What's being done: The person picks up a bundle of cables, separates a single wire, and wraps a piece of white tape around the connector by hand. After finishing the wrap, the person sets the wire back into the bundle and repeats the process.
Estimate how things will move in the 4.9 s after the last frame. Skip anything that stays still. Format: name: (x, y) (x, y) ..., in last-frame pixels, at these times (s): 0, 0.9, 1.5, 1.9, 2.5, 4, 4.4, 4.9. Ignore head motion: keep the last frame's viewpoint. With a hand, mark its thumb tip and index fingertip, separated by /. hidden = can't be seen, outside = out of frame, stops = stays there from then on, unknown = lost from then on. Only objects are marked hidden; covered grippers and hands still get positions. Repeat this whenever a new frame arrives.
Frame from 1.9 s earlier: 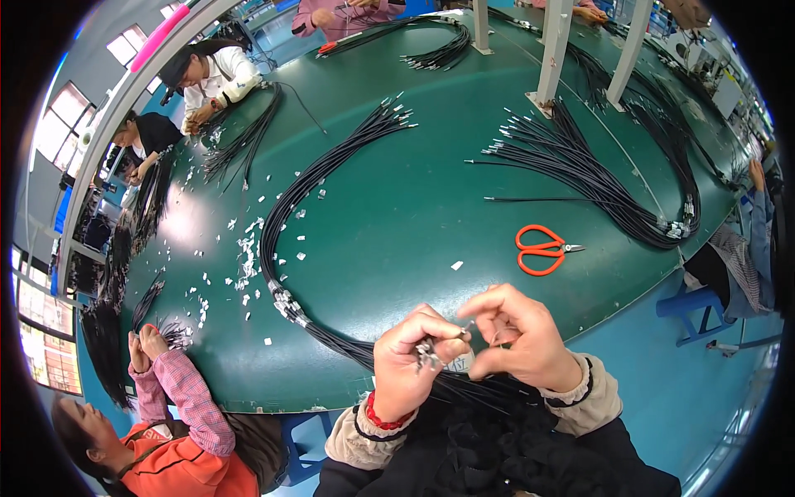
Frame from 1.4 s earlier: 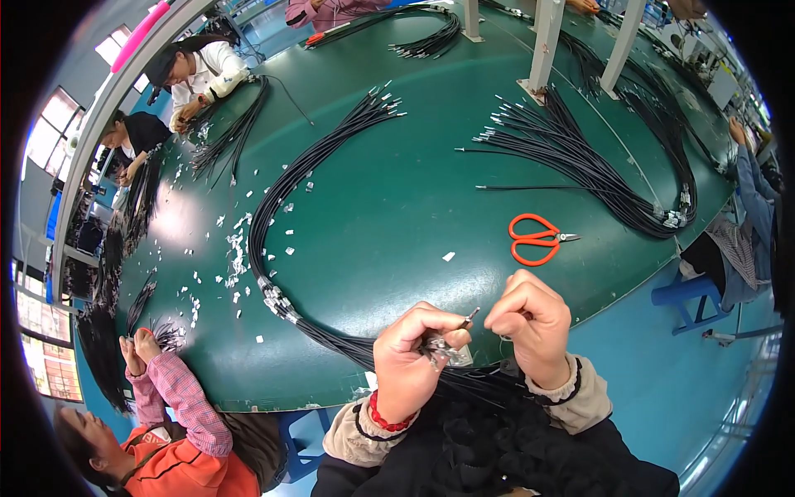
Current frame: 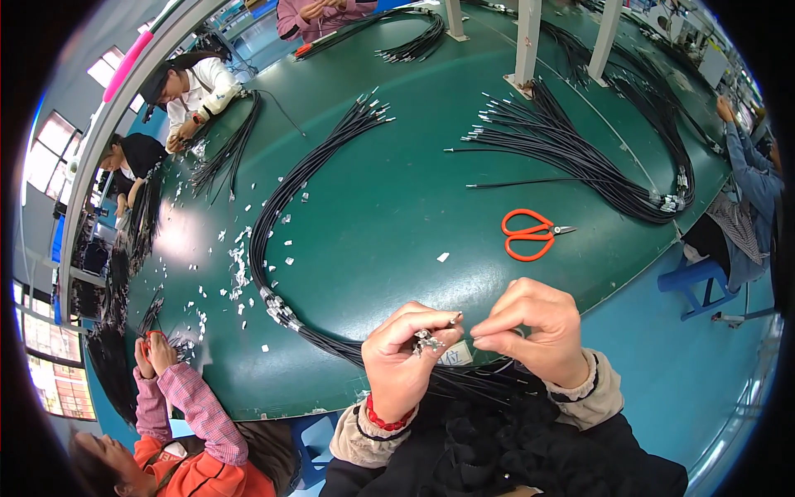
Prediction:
bundle of black cables with metal connectors: (426, 340) (445, 350) (437, 368) (434, 369) (413, 347) (431, 362) (433, 359) (435, 374)
strip of white tape: hidden (506, 317) (501, 321) hidden hidden (506, 336) (504, 326) (493, 330)
left hand: (452, 335)/(452, 318) (466, 333)/(451, 324) (460, 335)/(446, 331) (459, 332)/(451, 324) (453, 341)/(444, 327) (456, 333)/(448, 326) (448, 336)/(449, 326) (459, 348)/(456, 336)
right hand: (476, 345)/(481, 328) (469, 333)/(479, 317) (462, 335)/(468, 321) (464, 335)/(469, 325) (459, 333)/(459, 319) (466, 336)/(476, 325) (464, 337)/(477, 325) (461, 348)/(463, 334)

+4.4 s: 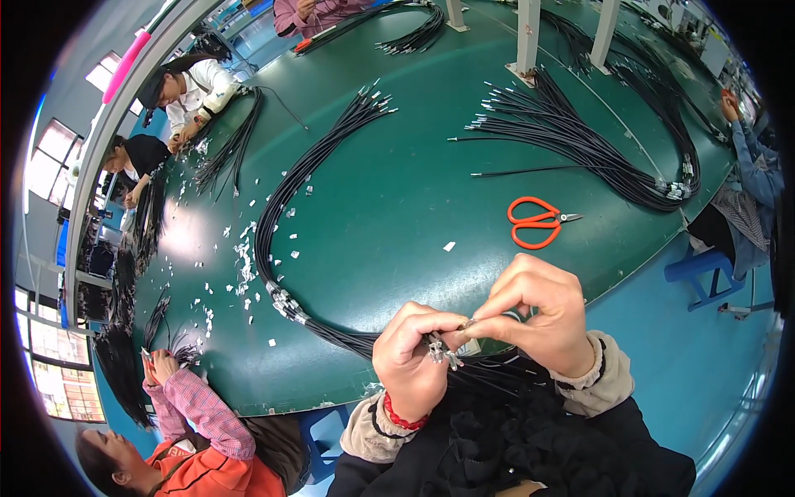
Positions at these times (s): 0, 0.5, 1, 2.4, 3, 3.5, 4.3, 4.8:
bundle of black cables with metal connectors: (440, 349) (441, 364) (444, 364) (449, 366) (441, 362) (425, 357) (418, 314) (459, 315)
strip of white tape: (509, 316) (498, 319) (502, 322) (495, 365) (490, 363) (492, 354) (501, 335) (558, 325)
left hand: (454, 326)/(454, 316) (465, 338)/(462, 326) (459, 349)/(472, 338) (458, 363)/(464, 356) (453, 366)/(455, 354) (447, 357)/(448, 348) (438, 325)/(437, 307) (464, 318)/(456, 303)
right hand: (470, 327)/(483, 315) (467, 338)/(468, 323) (478, 355)/(484, 337) (473, 368)/(470, 356) (461, 362)/(457, 351) (458, 329)/(457, 319) (457, 348)/(463, 332) (493, 355)/(500, 323)

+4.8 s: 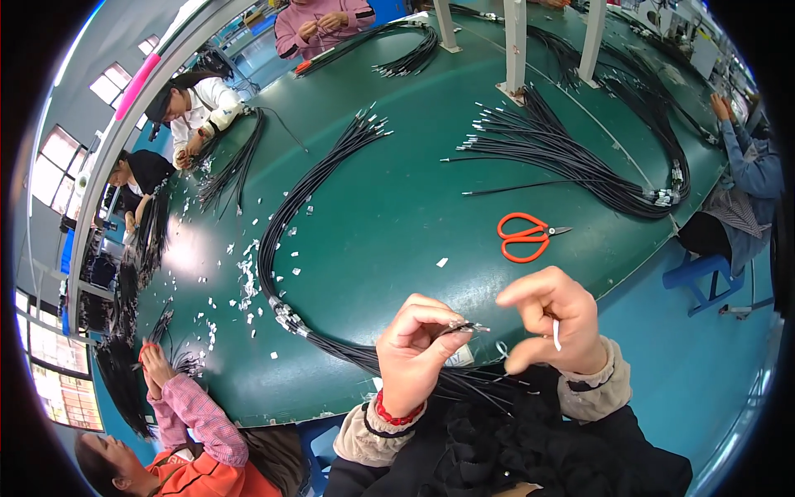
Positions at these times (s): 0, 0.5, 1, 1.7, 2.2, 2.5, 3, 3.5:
bundle of black cables with metal connectors: (457, 329) (460, 343) (466, 336) (457, 344) (465, 337) (466, 339) (468, 343) (470, 349)
strip of white tape: (555, 335) (549, 331) (546, 341) (521, 341) (514, 354) (517, 362) (505, 350) (503, 344)
left hand: (463, 332)/(454, 318) (469, 343)/(467, 329) (473, 345)/(474, 339) (473, 345)/(469, 333) (477, 340)/(472, 326) stops
right hand: (491, 367)/(498, 336) (493, 328)/(496, 318) (482, 341)/(489, 321) (496, 353)/(500, 325) (505, 335)/(511, 324) (504, 346)/(520, 334) (500, 379)/(521, 338) (485, 360)/(513, 330)

